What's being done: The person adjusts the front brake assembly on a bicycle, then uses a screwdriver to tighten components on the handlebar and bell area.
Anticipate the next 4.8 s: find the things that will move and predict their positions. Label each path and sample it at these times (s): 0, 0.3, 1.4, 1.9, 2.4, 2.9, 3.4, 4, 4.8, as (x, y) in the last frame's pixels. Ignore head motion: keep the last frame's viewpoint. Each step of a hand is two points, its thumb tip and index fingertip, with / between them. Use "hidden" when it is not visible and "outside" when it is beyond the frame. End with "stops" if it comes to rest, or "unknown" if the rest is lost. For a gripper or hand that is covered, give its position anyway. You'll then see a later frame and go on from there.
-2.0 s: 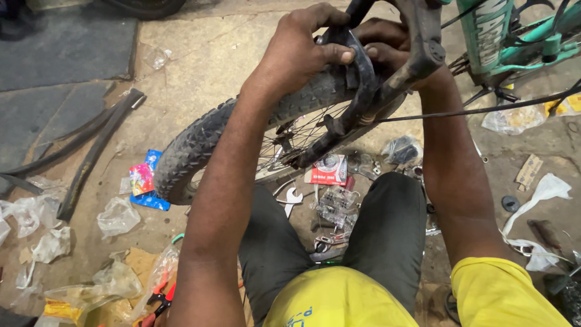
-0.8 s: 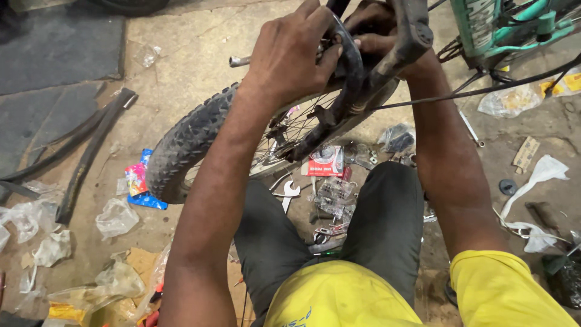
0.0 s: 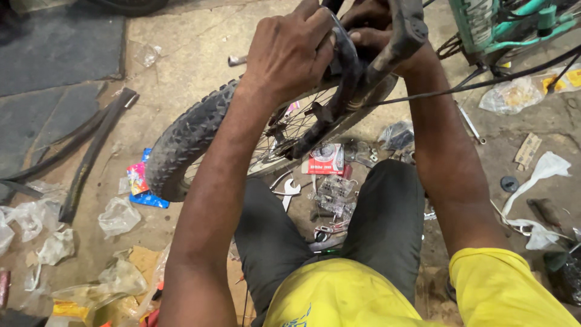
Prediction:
black plastic mudguard: (350, 55) (349, 52) (362, 51) (362, 50) (358, 51) (359, 50) (356, 48) (356, 49) (358, 53)
L-shaped metal socket wrench: (243, 60) (236, 76) (239, 72) (242, 71) (244, 72) (245, 73) (241, 72) (243, 72) (238, 76)
left hand: (334, 36)/(322, 32) (331, 29)/(318, 37) (329, 33)/(317, 36) (335, 49)/(325, 25) (336, 39)/(323, 27) (333, 45)/(325, 24) (328, 31)/(316, 30) (335, 34)/(321, 19) (330, 45)/(328, 28)
right hand: (353, 40)/(350, 22) (350, 37)/(348, 27) (419, 30)/(419, 20) (392, 56)/(397, 43) (358, 75)/(376, 38) (360, 73)/(375, 42) (357, 73)/(373, 42) (362, 73)/(374, 43) (385, 115)/(394, 116)

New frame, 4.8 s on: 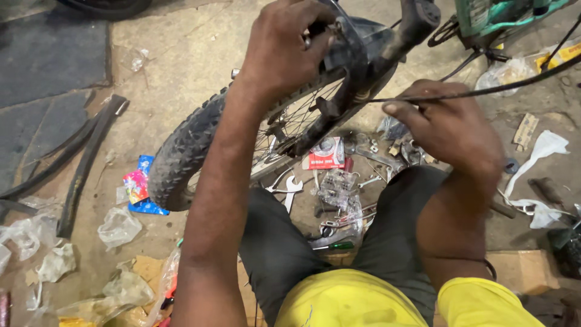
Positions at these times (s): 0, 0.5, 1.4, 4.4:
black plastic mudguard: (363, 40) (358, 39) (339, 47) (343, 63)
L-shaped metal socket wrench: (237, 73) (235, 78) (233, 89) (198, 155)
left hand: (332, 33)/(331, 15) (325, 32)/(316, 18) (328, 39)/(309, 34) (319, 187)/(315, 190)
right hand: (392, 103)/(401, 104) (385, 113)/(358, 73) (340, 55)/(335, 24) (348, 70)/(356, 45)

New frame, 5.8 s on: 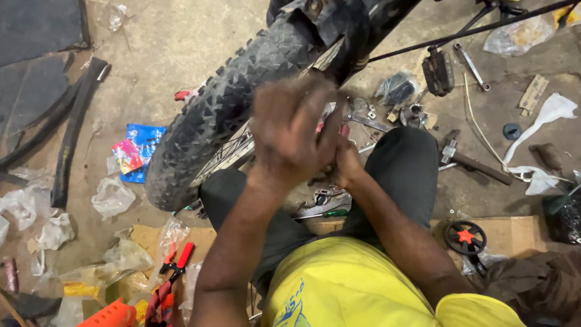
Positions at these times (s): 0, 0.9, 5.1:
black plastic mudguard: (331, 18) (341, 5) (358, 119)
teal bicycle with fat front tire: (263, 104) (251, 92) (249, 109)
left hand: (343, 107)/(329, 89) (333, 43)/outside (226, 105)/(201, 81)
right hand: (330, 131)/(320, 137) (314, 139)/(309, 138) (356, 139)/(355, 136)

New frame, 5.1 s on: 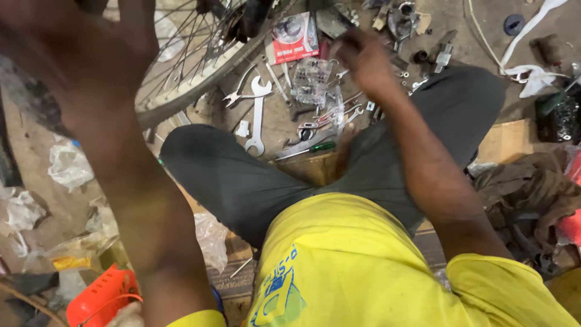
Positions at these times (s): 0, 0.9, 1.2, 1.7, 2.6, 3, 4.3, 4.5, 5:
black plastic mudguard: (338, 25) (359, 41) stops
small metal bolt with nut: hidden hidden (327, 87) (316, 80) (303, 75) (302, 76) (314, 76) stops
teal bicycle with fat front tire: (186, 23) (204, 26) stops
left hand: (128, 4)/outside (309, 95)/(300, 94) (320, 98)/(313, 93) (316, 86)/(315, 78) (293, 62)/(302, 78) (292, 62)/(302, 81) (310, 80)/(309, 73) (309, 79)/(307, 72) (306, 76)/(305, 70)
right hand: (338, 52)/(336, 49) (330, 87)/(326, 84) (335, 78)/(328, 76) (321, 69)/(315, 70) (312, 82)/(310, 74) (311, 79)/(309, 75) (319, 67)/(315, 72) (319, 66)/(313, 73) (314, 76)/(313, 80)

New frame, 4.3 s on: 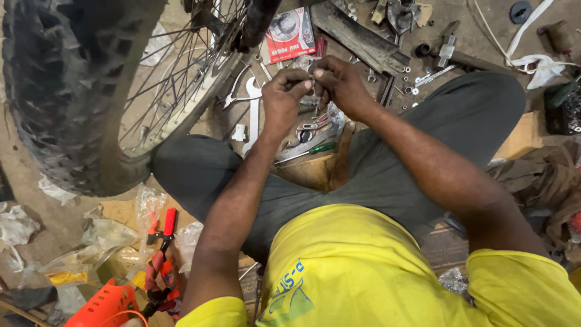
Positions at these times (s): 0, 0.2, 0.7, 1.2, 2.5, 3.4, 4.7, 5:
small metal bolt with nut: (312, 78) (311, 78) (308, 78) (306, 76) (308, 74) (312, 76) (299, 76) (306, 79)
left hand: (309, 83)/(306, 76) (307, 82)/(304, 74) (304, 79)/(302, 72) (294, 68)/(302, 78) (305, 80)/(305, 73) (309, 80)/(309, 74) (293, 73)/(303, 86) (305, 84)/(302, 78)
right hand: (318, 69)/(313, 74) (317, 68)/(311, 76) (313, 79)/(312, 83) (314, 80)/(315, 70) (314, 75)/(315, 74) (315, 71)/(314, 62) (307, 81)/(305, 76) (310, 79)/(309, 75)

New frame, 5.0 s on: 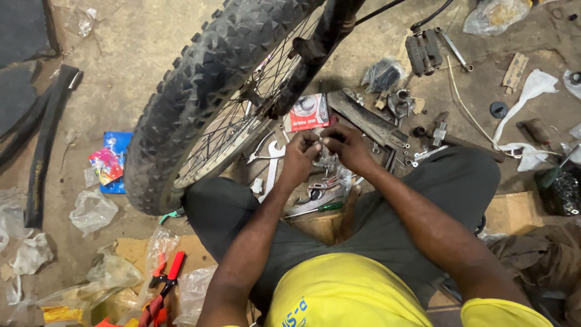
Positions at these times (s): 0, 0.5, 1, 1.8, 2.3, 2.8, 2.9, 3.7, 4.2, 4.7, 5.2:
green-handled screwdriver: (319, 209) (319, 209) (319, 209) (319, 209) (319, 209) (319, 209) (319, 209) (319, 209) (320, 211) (321, 200) (322, 188)
teal bicycle with fat front tire: (247, 93) (247, 93) (247, 93) hidden hidden (296, 66) (296, 66) hidden hidden hidden hidden
left hand: (320, 145)/(318, 140) (311, 140)/(314, 149) (344, 160)/(341, 146) unknown
right hand: (324, 141)/(324, 138) (320, 140)/(319, 139) (318, 136)/(315, 131) (300, 134)/(300, 131) (302, 129)/(302, 126) (326, 132)/(327, 132) (331, 125)/(332, 126) (366, 138)/(368, 134) (314, 209)/(316, 210) (321, 214)/(323, 212) (316, 211)/(320, 210)

